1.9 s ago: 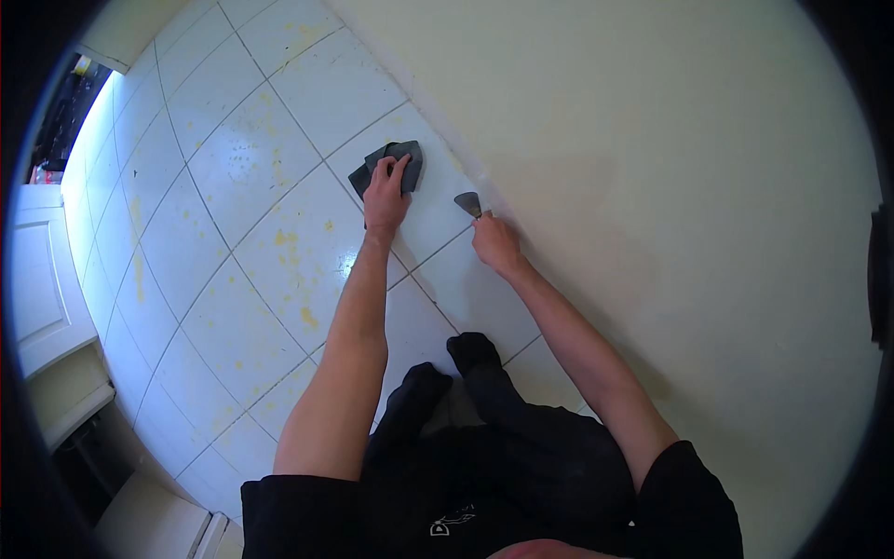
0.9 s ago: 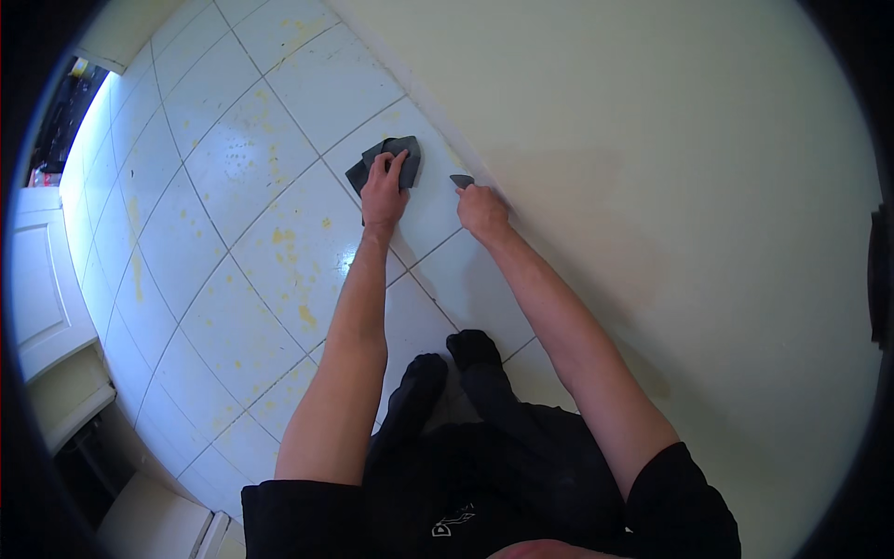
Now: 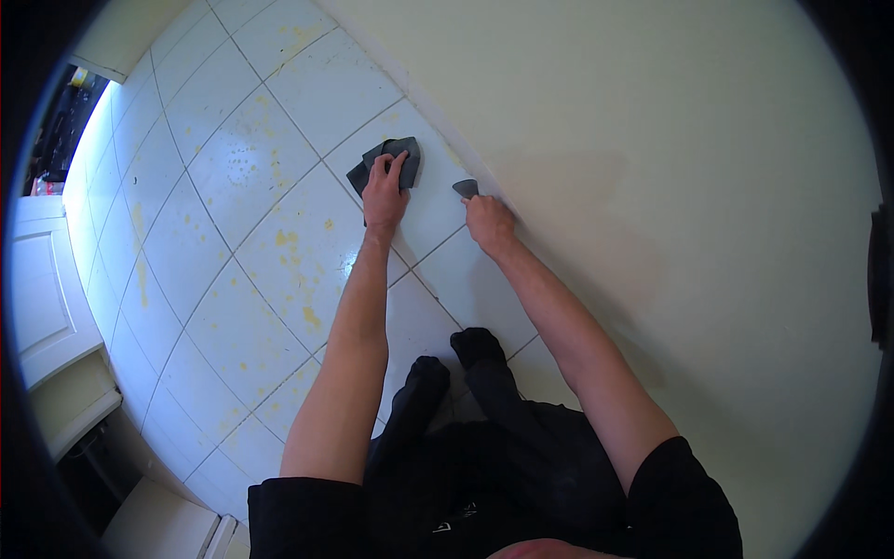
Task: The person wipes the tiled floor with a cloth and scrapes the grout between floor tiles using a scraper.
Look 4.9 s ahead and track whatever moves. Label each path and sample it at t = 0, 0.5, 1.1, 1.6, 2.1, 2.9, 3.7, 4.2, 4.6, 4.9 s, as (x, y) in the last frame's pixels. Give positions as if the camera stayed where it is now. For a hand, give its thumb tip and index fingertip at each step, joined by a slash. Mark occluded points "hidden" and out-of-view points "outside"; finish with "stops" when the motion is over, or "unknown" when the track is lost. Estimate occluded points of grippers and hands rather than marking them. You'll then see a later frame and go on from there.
dark gray cloth: (387, 164) (389, 164) (389, 163) (390, 163) (391, 163) (390, 162) (390, 163) (431, 213) (439, 169) (322, 53)
metal scraper: (468, 189) (461, 181) (464, 182) (465, 180) (463, 176) (459, 174) (447, 167) (464, 264) (460, 304) (480, 287)
right hand: (465, 199)/(475, 212) (458, 191)/(466, 204) (461, 192)/(470, 206) (462, 190)/(472, 206) (460, 183)/(470, 197) (461, 186)/(469, 202) (448, 178)/(462, 189) (471, 278)/(491, 282) (473, 315)/(490, 318) (486, 301)/(501, 309)

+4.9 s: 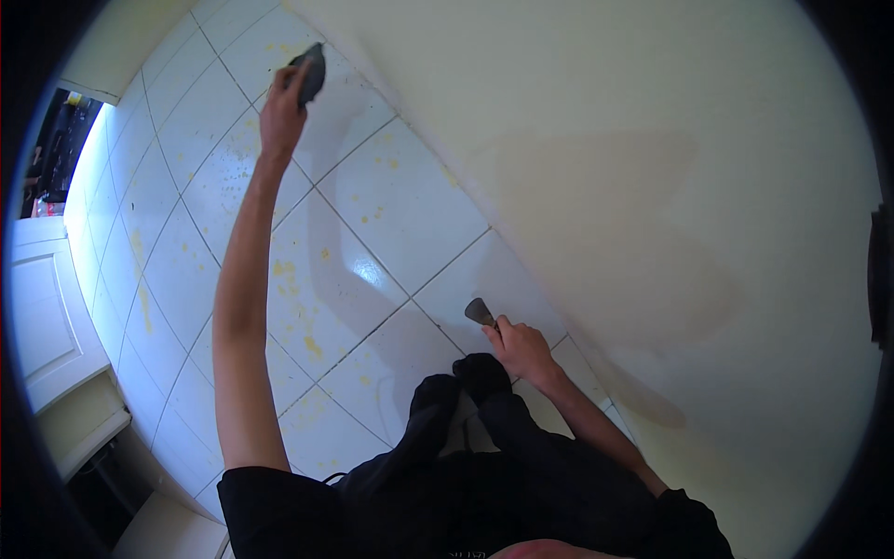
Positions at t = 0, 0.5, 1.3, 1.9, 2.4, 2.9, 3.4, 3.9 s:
dark gray cloth: (306, 75) (328, 126) (322, 165) (369, 180) stops
metal scraper: (481, 313) (462, 319) (456, 278) (466, 260) (457, 231) stops
left hand: (294, 102)/(311, 60) (345, 121)/(353, 111) (368, 174)/(374, 161) (376, 202)/(391, 172) (375, 201)/(384, 168) unknown
right hand: (487, 328)/(503, 334) (470, 334)/(487, 334) (497, 301)/(488, 272) (486, 283)/(475, 259) (478, 260)/(467, 234) (463, 236)/(473, 249) (455, 237)/(468, 259) (452, 235)/(469, 249)

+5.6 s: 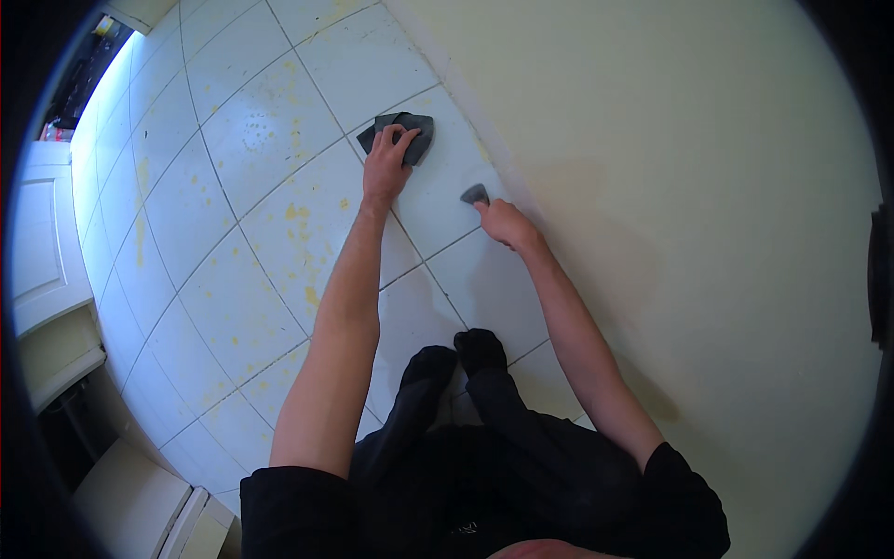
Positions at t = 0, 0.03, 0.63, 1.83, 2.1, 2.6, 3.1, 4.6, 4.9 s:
metal scraper: (476, 196) (475, 199) (483, 202) (483, 185) (481, 185) (480, 182) stops
right hand: (477, 201)/(493, 223) (476, 201)/(492, 222) (481, 215)/(494, 235) (484, 193)/(491, 208) (484, 195)/(490, 207) (485, 195)/(492, 209) (485, 195)/(491, 205) stops

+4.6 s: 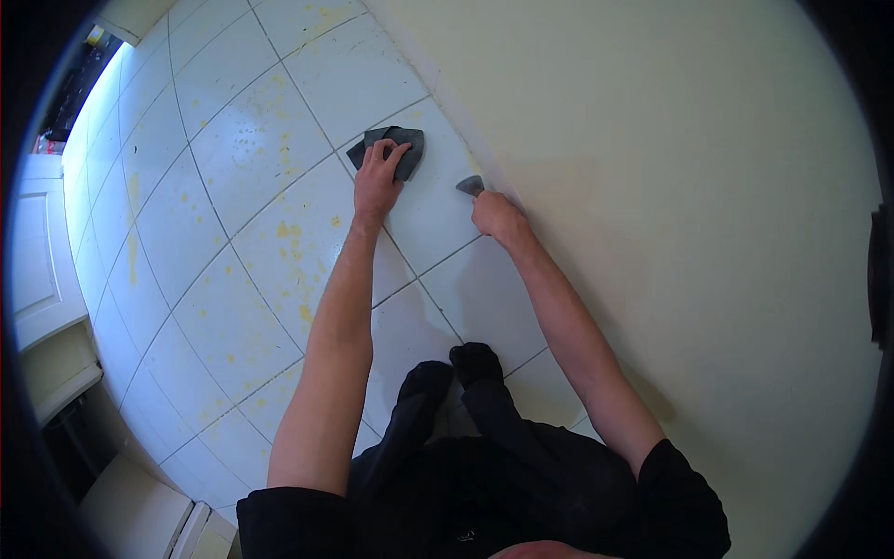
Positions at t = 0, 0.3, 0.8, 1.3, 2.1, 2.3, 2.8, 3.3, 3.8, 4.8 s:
metal scraper: (472, 186) (471, 189) (467, 186) (464, 179) (462, 180) (462, 181) (462, 192) (456, 190) (451, 180) hidden

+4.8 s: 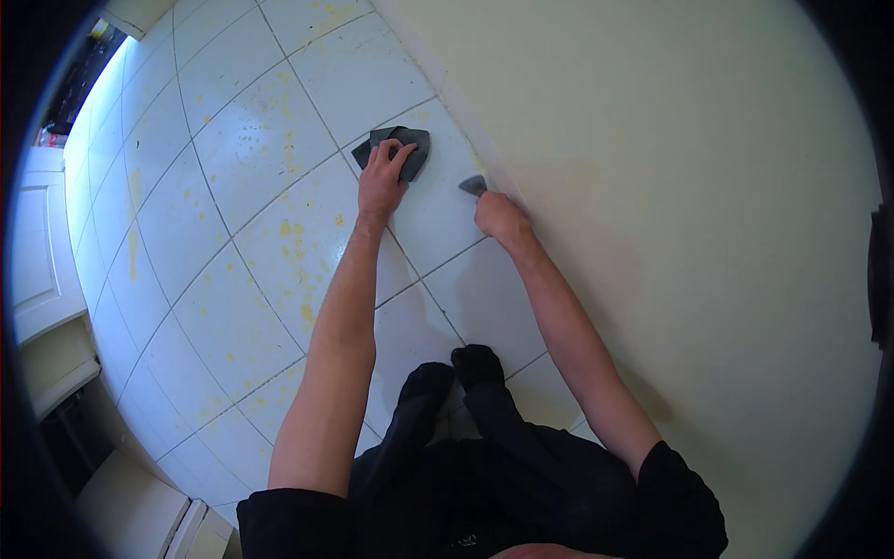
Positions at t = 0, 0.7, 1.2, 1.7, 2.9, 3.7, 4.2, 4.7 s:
metal scraper: hidden (477, 191) (476, 181) (472, 176) (469, 175) (461, 181) stops

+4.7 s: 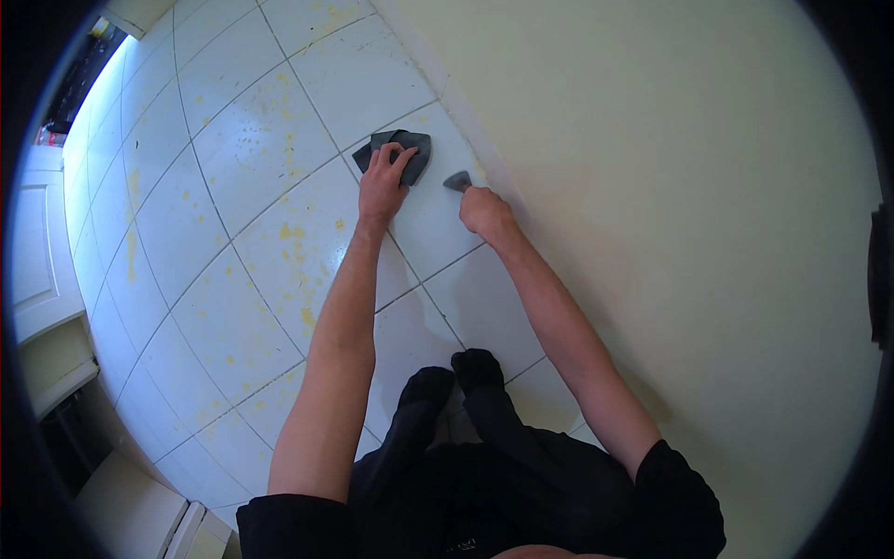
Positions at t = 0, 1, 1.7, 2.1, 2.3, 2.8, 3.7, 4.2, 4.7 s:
dark gray cloth: (395, 155) (394, 156) (396, 155) (396, 153) (393, 154) (391, 157) (452, 155) (445, 147) (376, 69)
metal scraper: (460, 182) (467, 185) (473, 191) (473, 183) (469, 186) (467, 190) (486, 247) (481, 246) (489, 248)
left hand: (401, 182)/(416, 150) (400, 182)/(415, 151) (399, 182)/(415, 150) (400, 181)/(416, 150) (397, 183)/(413, 150) (396, 184)/(412, 152) (443, 169)/(470, 160) (425, 157)/(447, 135) (375, 76)/(372, 60)
right hand: (473, 207)/(471, 211) (477, 205)/(476, 206) (476, 211)/(477, 216) (479, 212)/(479, 215) (477, 214)/(477, 218) (474, 210)/(475, 216) (488, 266)/(500, 272) stops

